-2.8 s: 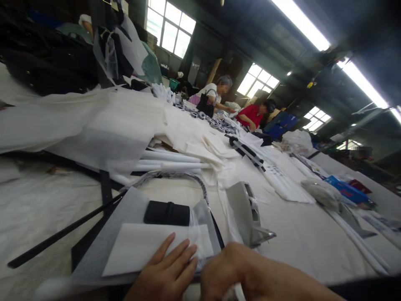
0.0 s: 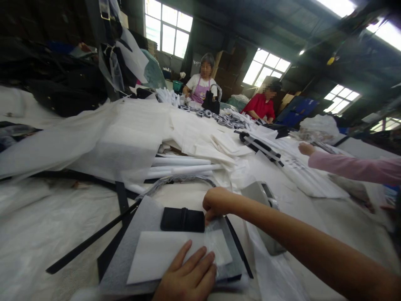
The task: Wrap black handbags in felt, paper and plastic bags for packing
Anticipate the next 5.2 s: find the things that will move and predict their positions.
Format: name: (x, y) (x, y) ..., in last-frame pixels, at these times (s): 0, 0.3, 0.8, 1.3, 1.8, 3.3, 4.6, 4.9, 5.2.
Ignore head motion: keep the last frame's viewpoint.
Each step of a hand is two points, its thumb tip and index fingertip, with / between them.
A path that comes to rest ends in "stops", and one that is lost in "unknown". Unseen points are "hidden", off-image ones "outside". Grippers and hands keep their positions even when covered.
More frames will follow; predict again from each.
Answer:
black handbag wrapped in felt and paper: (174, 241) (174, 241) (174, 241) (178, 237) (186, 236) (184, 234) (178, 222) (179, 220) (177, 218)
thin white paper strip: (216, 238) (218, 244) (216, 238) (215, 226) (220, 228) (221, 229) (210, 205) (210, 206) (208, 201)
thin white paper strip: hidden hidden hidden hidden hidden hidden (261, 259) (260, 255) (236, 257)
left hand: (212, 278)/(216, 270) (215, 285)/(217, 271) (209, 291)/(221, 272) (173, 296)/(193, 269) (143, 284)/(180, 263) (142, 288)/(178, 263) (146, 268)/(150, 238) (146, 262)/(152, 236) (147, 258)/(150, 231)
right hand: (205, 223)/(213, 213) (210, 252)/(206, 222) (210, 218)/(209, 216) (218, 271)/(209, 253) (233, 286)/(223, 271) (256, 290)/(246, 282) (243, 278)/(244, 260) (253, 276)/(241, 273) (219, 288)/(208, 284)

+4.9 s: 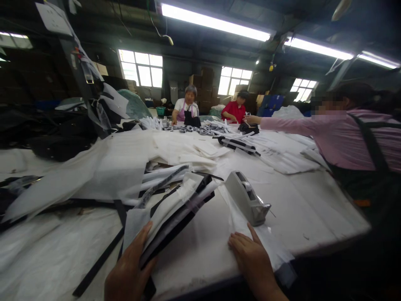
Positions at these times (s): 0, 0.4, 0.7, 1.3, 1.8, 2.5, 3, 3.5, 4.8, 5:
black handbag wrapped in felt and paper: (172, 217) (169, 216) (172, 212) (172, 209) (181, 214) (183, 222) (194, 230) stops
thin white paper strip: (193, 198) (190, 195) (191, 193) (191, 192) (207, 200) (216, 217) (223, 220) stops
thin white paper strip: (237, 224) (214, 226) (190, 257) (185, 271) (178, 272) (168, 198) (167, 202) (161, 196) (172, 240) (172, 243)
left hand: (146, 250)/(146, 225) (146, 246)/(145, 223) (148, 245)/(147, 221) (143, 249)/(144, 224) (162, 250)/(168, 230) (169, 253)/(181, 237) unknown
right hand: (233, 240)/(226, 243) (201, 249)/(196, 252) (169, 292)/(173, 273) (174, 250)/(169, 227) (181, 285)/(176, 262) (177, 197)/(175, 195) (167, 195)/(169, 193) (156, 188)/(152, 183) (185, 259)/(177, 265) (185, 254)/(177, 259)

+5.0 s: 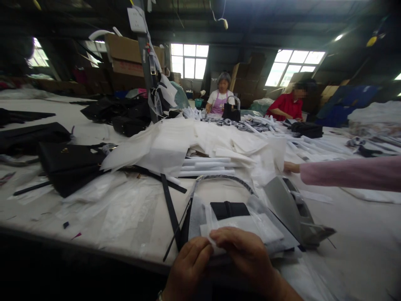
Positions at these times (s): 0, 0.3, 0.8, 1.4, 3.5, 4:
thin white paper strip: (211, 226) (204, 195) (204, 195) (211, 230) (212, 280) (208, 233)
right hand: (222, 240)/(216, 241) (210, 188)/(209, 189) (212, 188)/(212, 189) (221, 271)/(211, 270) unknown

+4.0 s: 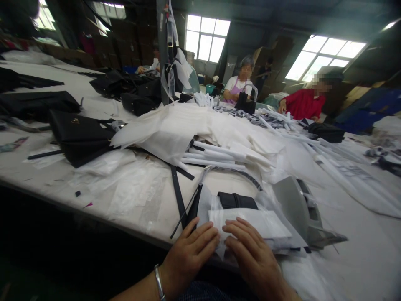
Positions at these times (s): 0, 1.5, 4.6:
thin white paper strip: (217, 222) (216, 217) (297, 262)
left hand: (211, 249)/(221, 240) (205, 242)/(219, 237) (209, 249)/(224, 237)
right hand: (234, 245)/(225, 242) (222, 221)/(222, 226) (311, 280)/(301, 280)

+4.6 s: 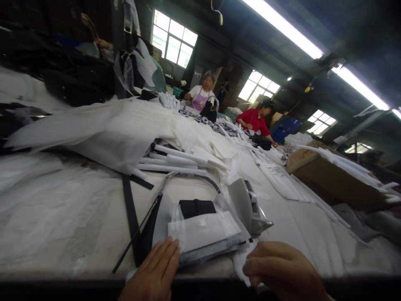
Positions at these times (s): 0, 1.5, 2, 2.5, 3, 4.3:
thin white paper strip: (243, 261) (200, 249) (173, 229) (176, 236) (176, 227) (173, 220)
left hand: (165, 270)/(183, 251) (170, 265)/(180, 250) (171, 262)/(180, 249) (170, 264)/(179, 250) (171, 261)/(179, 250) (154, 273)/(180, 247)
right hand: (253, 274)/(246, 277) (180, 278)/(183, 282) (182, 237)/(185, 235) (178, 240)/(181, 227) (175, 226)/(182, 207) (177, 232)/(168, 195)

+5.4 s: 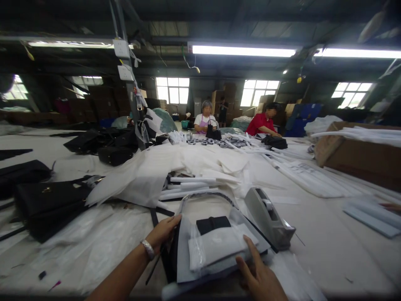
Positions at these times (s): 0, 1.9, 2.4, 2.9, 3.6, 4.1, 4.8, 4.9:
black handbag wrapped in felt and paper: (214, 239) (203, 215) hidden hidden (197, 226) (198, 225) stops
thin white paper strip: (197, 249) (191, 226) hidden hidden hidden hidden hidden hidden
small clear plastic sleeve: hidden (101, 248) (106, 250) (187, 290) outside outside outside outside
left hand: (183, 214)/(183, 222) (97, 255)/(91, 249) (105, 247)/(105, 249) (179, 286)/(181, 292) outside outside outside outside
right hand: (240, 253)/(245, 238) (177, 222)/(177, 230) unknown

